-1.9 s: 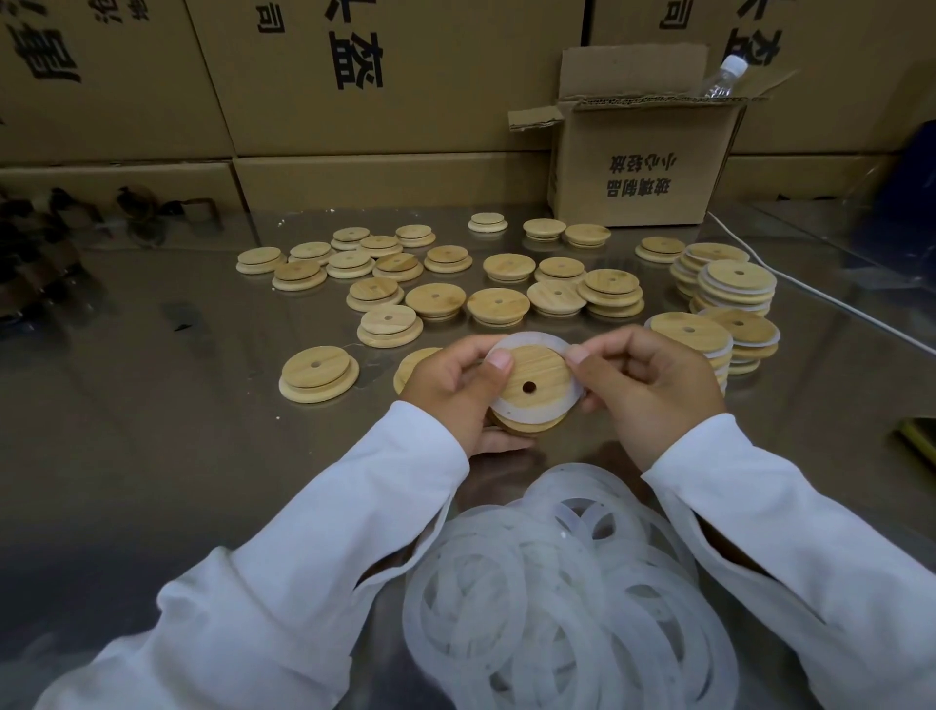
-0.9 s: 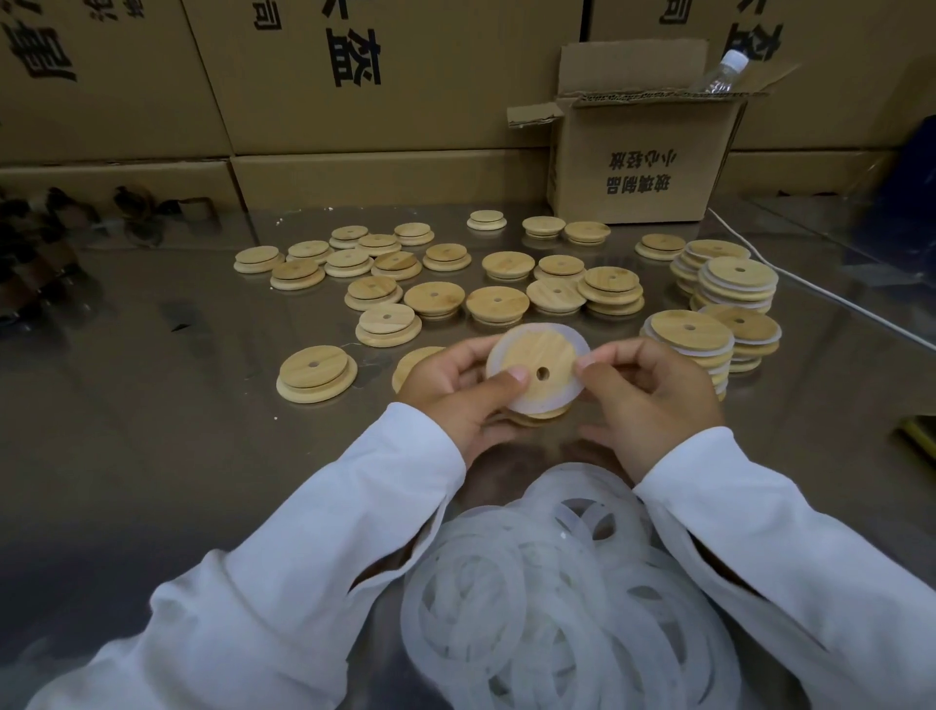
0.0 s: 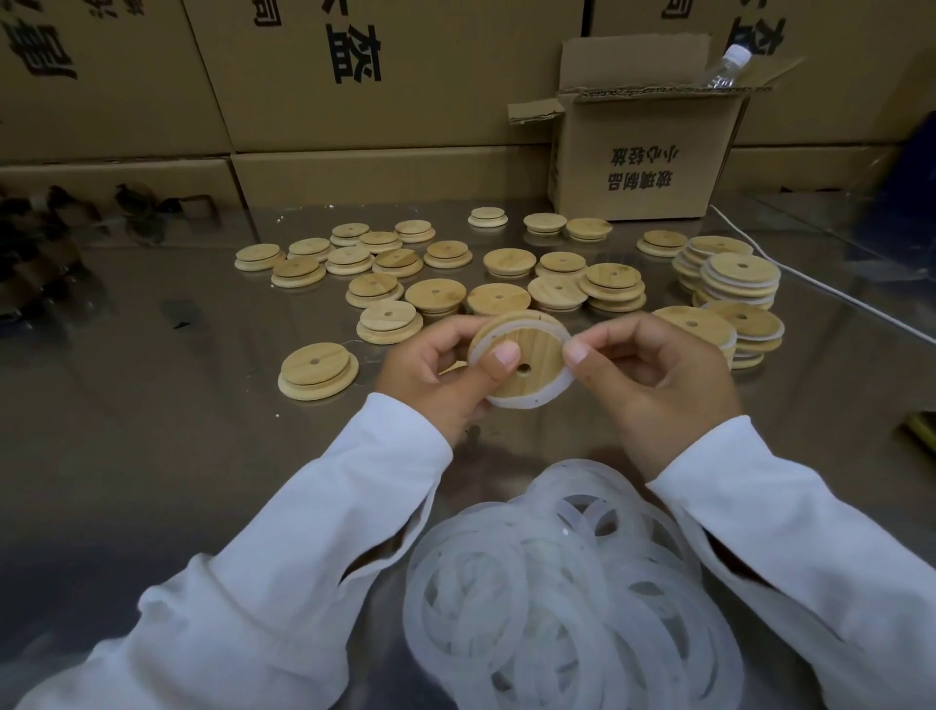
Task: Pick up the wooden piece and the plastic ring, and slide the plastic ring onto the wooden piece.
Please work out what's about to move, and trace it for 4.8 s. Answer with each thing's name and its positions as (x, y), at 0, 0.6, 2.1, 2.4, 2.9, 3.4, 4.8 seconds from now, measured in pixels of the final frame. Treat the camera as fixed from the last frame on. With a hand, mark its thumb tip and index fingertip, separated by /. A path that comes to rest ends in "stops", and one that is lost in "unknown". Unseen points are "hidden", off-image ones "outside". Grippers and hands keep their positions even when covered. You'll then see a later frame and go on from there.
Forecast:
round wooden lid with hole: (522, 362) (523, 390) (508, 380) (507, 369) (514, 375) (519, 376) (510, 374)
translucent plastic ring: (524, 363) (524, 390) (511, 380) (511, 369) (514, 375) (522, 376) (513, 375)
left hand: (525, 349)/(520, 330) (524, 366)/(532, 358) (512, 349)/(522, 342) (507, 340)/(518, 330) (512, 355)/(510, 349) (510, 357)/(510, 348) (497, 355)/(502, 346)
right hand: (560, 344)/(562, 343) (559, 362)/(555, 366) (544, 359)/(553, 380) (550, 351)/(554, 366) (540, 365)/(552, 371) (562, 352)/(565, 365) (550, 373)/(552, 369)

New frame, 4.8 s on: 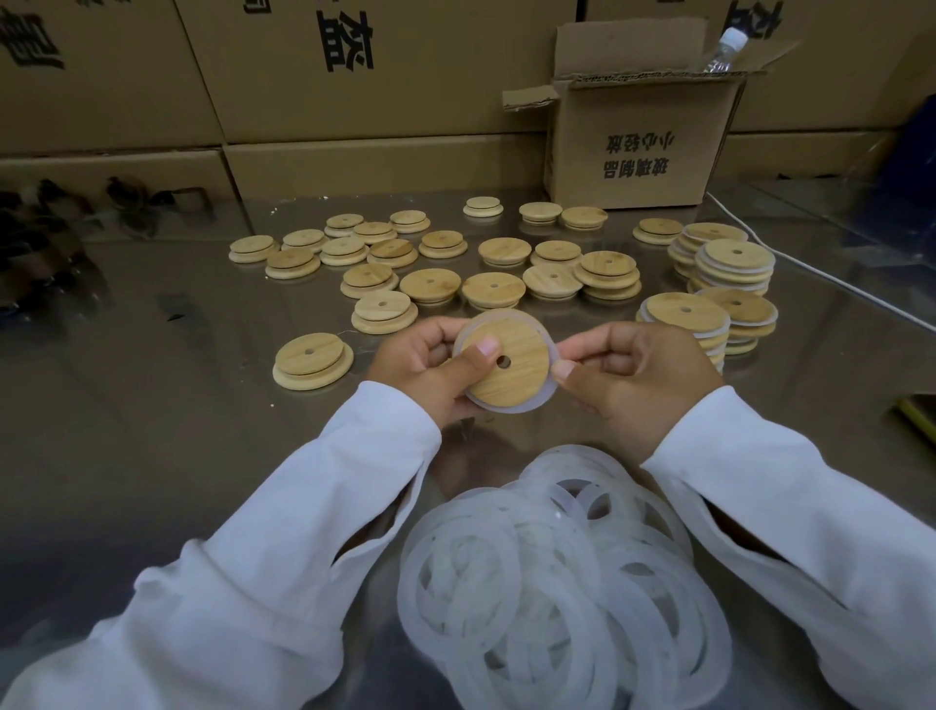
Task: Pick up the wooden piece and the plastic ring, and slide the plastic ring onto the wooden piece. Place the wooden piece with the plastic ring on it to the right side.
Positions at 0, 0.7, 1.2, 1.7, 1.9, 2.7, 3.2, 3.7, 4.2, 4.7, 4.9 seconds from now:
round wooden lid with hole: (503, 360) (503, 365) (516, 374) (768, 244) (759, 283) (736, 288) stops
translucent plastic ring: (506, 362) (503, 365) (516, 374) (768, 244) (759, 283) (736, 290) stops
round wooden lid with hole: hidden hidden (452, 355) (452, 355) (452, 355) (485, 317) (516, 379) (478, 358) (493, 368) (531, 384) (534, 386)
left hand: (491, 343)/(495, 333) (492, 347)/(499, 339) (507, 358)/(516, 342) (462, 335)/(457, 309) (449, 348)/(441, 322) (502, 348)/(467, 263) (510, 339)/(520, 351) (468, 320)/(470, 334) (479, 329)/(487, 341) (525, 354)/(546, 353) (517, 349)/(544, 348)
right hand: (544, 360)/(546, 355) (542, 366)/(555, 344) (543, 354)/(545, 352) (801, 239)/(791, 260) (784, 273)/(783, 302) (561, 298)/(584, 291) (505, 371)/(520, 370) (496, 482)/(512, 475) (537, 365)/(544, 364) (547, 339)/(556, 328) (548, 340)/(556, 340)

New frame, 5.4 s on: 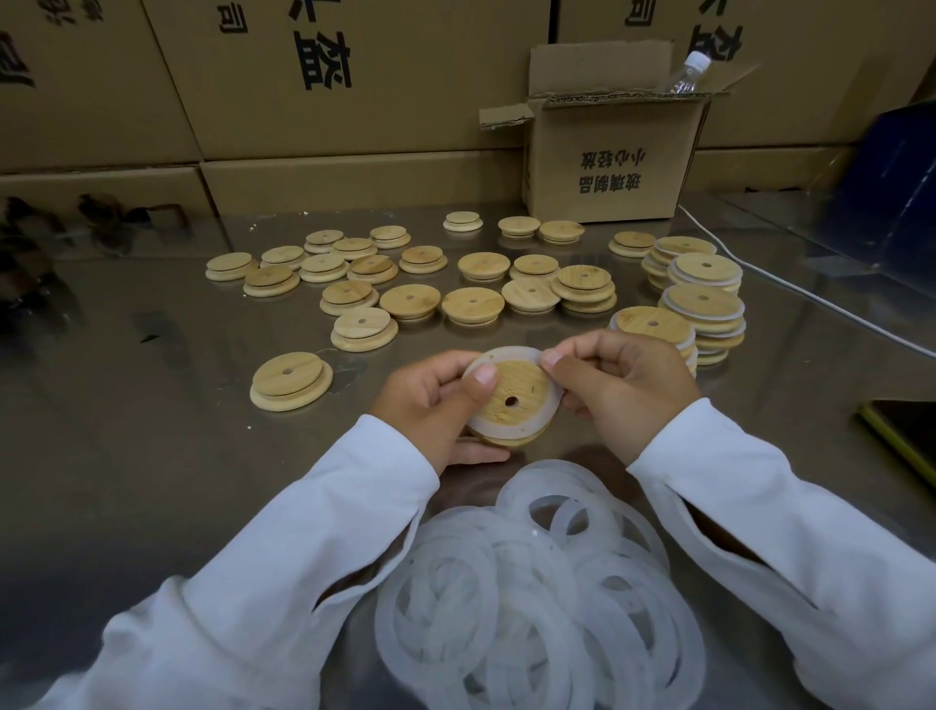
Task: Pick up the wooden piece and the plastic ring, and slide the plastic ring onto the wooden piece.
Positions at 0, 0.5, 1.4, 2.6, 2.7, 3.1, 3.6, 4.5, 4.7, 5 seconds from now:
round wooden lid with hole: (510, 401) (501, 379) (495, 405) (504, 409) (498, 413) (501, 396) (500, 383) (493, 414) (491, 409) (489, 398)
translucent plastic ring: (510, 392) (503, 374) (495, 400) (508, 409) (501, 414) (505, 398) (505, 386) (498, 414) (496, 410) (495, 400)
left hand: (492, 364)/(513, 362) (480, 347)/(501, 348) (489, 368)/(498, 365) (503, 374)/(502, 367) (502, 377)/(507, 377) (500, 376)/(509, 363) (488, 361)/(505, 352) (509, 371)/(516, 364) (496, 373)/(512, 361) (492, 365)/(508, 348)
right hand: (534, 349)/(537, 357) (531, 344)/(535, 348) (516, 366)/(523, 371) (531, 364)/(538, 375) (522, 371)/(531, 379) (529, 359)/(534, 364) (534, 357)/(535, 363) (517, 366)/(529, 379) (517, 369)/(532, 385) (523, 361)/(532, 377)

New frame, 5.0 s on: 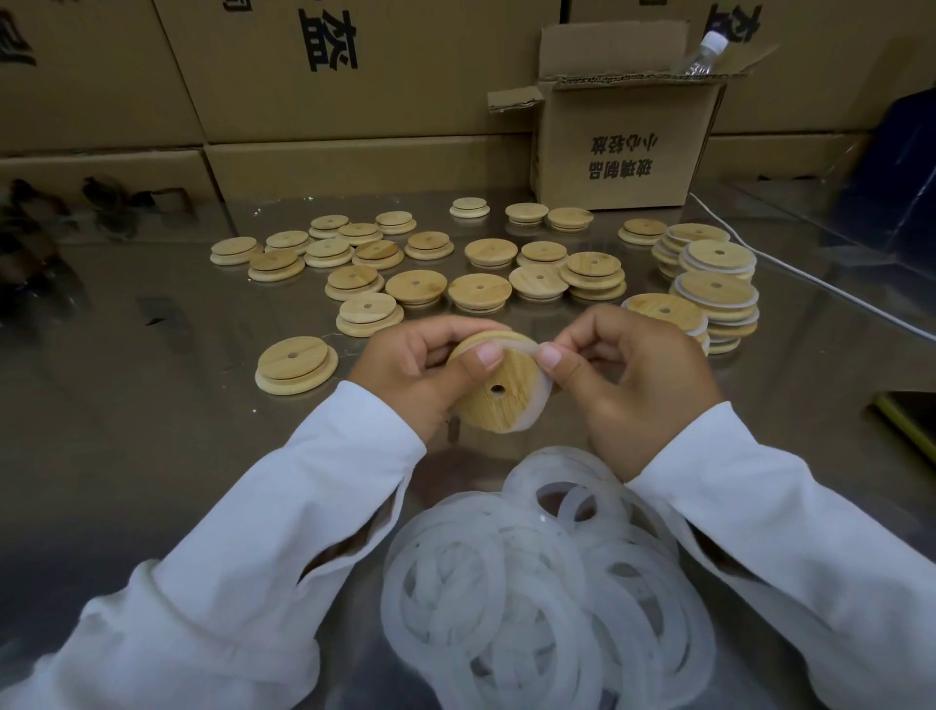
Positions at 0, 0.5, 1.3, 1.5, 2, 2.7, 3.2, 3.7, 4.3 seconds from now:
round wooden lid with hole: (497, 382) (497, 386) (488, 380) (493, 375) (490, 369) (489, 366) (488, 362) (494, 371) (491, 373)
translucent plastic ring: (503, 385) (500, 387) (491, 381) (496, 376) (493, 371) (492, 367) (493, 363) (497, 374) (494, 376)
left hand: (501, 349)/(517, 332) (495, 348)/(509, 334) (481, 342)/(497, 329) (483, 339)/(497, 330) (473, 341)/(491, 324) (473, 331)/(486, 319) (478, 324)/(485, 308) (479, 335)/(488, 324) (474, 337)/(487, 329)
right hand: (532, 345)/(542, 361) (526, 358)/(531, 364) (519, 362)/(530, 366) (528, 354)/(538, 366) (533, 350)/(540, 365) (533, 360)/(529, 378) (542, 361)/(539, 370) stops

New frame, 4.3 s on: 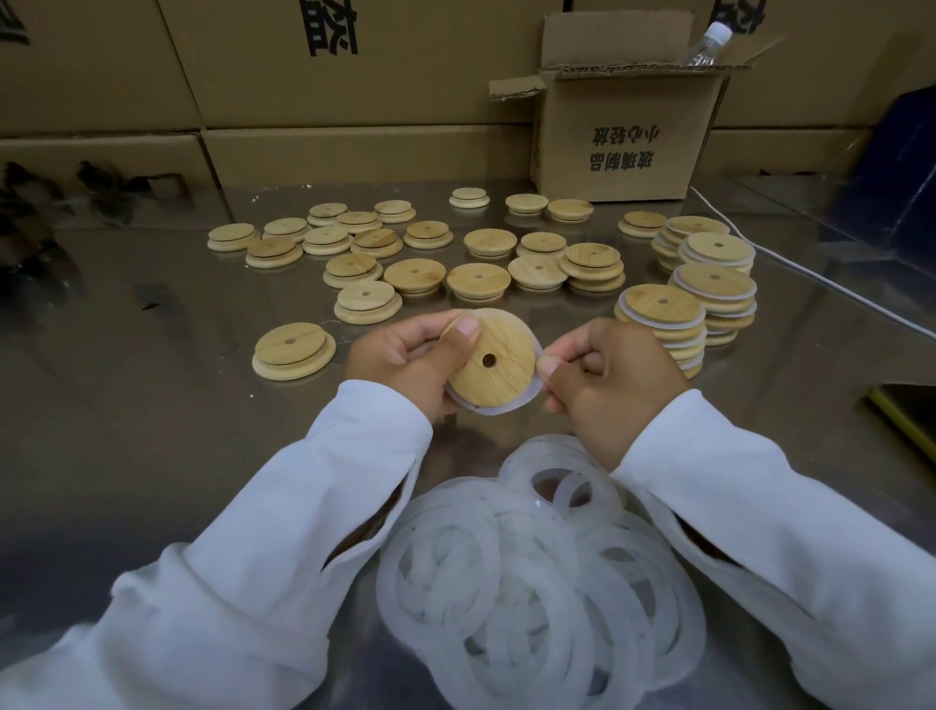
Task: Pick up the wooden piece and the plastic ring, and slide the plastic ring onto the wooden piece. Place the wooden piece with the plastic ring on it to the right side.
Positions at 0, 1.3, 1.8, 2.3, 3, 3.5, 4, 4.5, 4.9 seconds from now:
round wooden lid with hole: (488, 360) (490, 359) (734, 143) (706, 221) (707, 209) stops
translucent plastic ring: (491, 363) (490, 362) (733, 144) (705, 223) (707, 210) stops
round wooden lid with hole: (292, 348) (292, 348) (292, 348) (292, 348) (292, 348) (317, 327) (524, 361) (478, 359) (478, 364)
left hand: (472, 324)/(485, 316) (472, 327)/(494, 315) (454, 328)/(470, 320) (465, 338)/(490, 328) (356, 297)/(360, 274) (343, 331)/(295, 286) (573, 416)/(526, 266) (473, 338)/(483, 348) (471, 339)/(482, 342)
right hand: (536, 355)/(537, 361) (513, 347)/(519, 344) (739, 119)/(743, 140) (715, 216)/(726, 236) (567, 264)/(561, 245) (549, 342)/(540, 331) (521, 333)/(516, 336) (543, 383)/(559, 408) (559, 500)/(559, 482)

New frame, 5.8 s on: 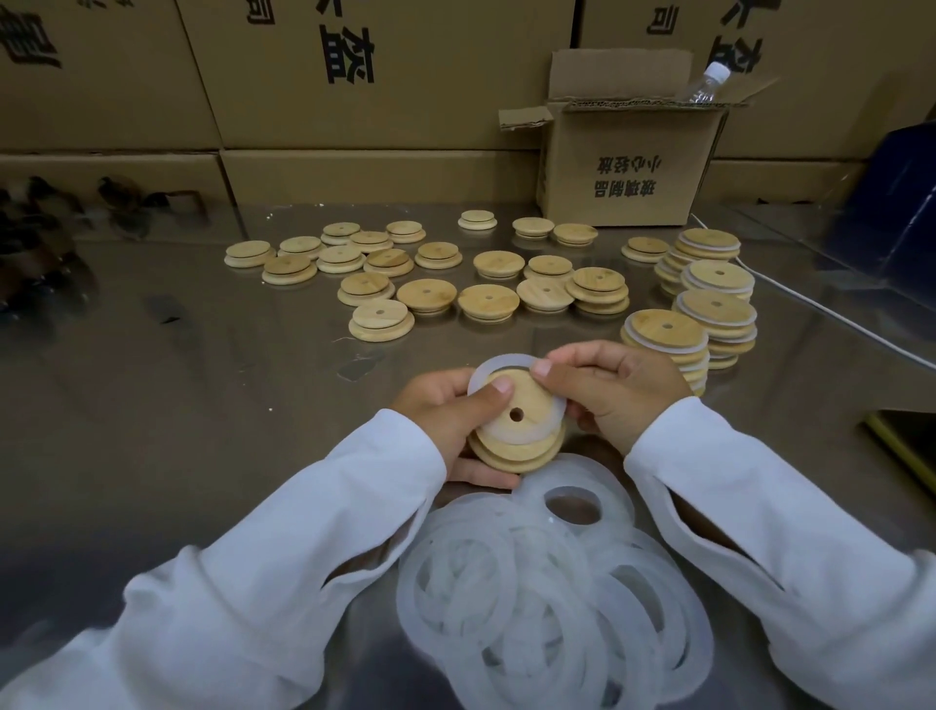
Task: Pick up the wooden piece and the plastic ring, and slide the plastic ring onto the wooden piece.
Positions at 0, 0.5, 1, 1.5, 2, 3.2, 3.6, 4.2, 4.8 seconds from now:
round wooden lid with hole: (516, 419) (513, 399) (507, 381) (508, 366) (508, 365) (505, 369) (508, 383) stops
translucent plastic ring: (516, 398) (509, 389) (505, 375) (507, 361) (505, 356) (506, 372) (508, 382) stops
left hand: (513, 379)/(528, 382) (506, 369)/(514, 361) (495, 357)/(506, 338) (498, 347)/(510, 326) (494, 347)/(499, 328) (495, 355)/(500, 341) (509, 378)/(498, 355) (506, 364)/(516, 355) (504, 362)/(508, 358)
right hand: (527, 362)/(539, 361) (536, 353)/(540, 363) (540, 350)/(539, 358) (545, 346)/(546, 351) (540, 354)/(544, 359) (544, 349)/(546, 349) (543, 360)/(547, 365) (554, 360)/(549, 369) (543, 356)/(546, 368)

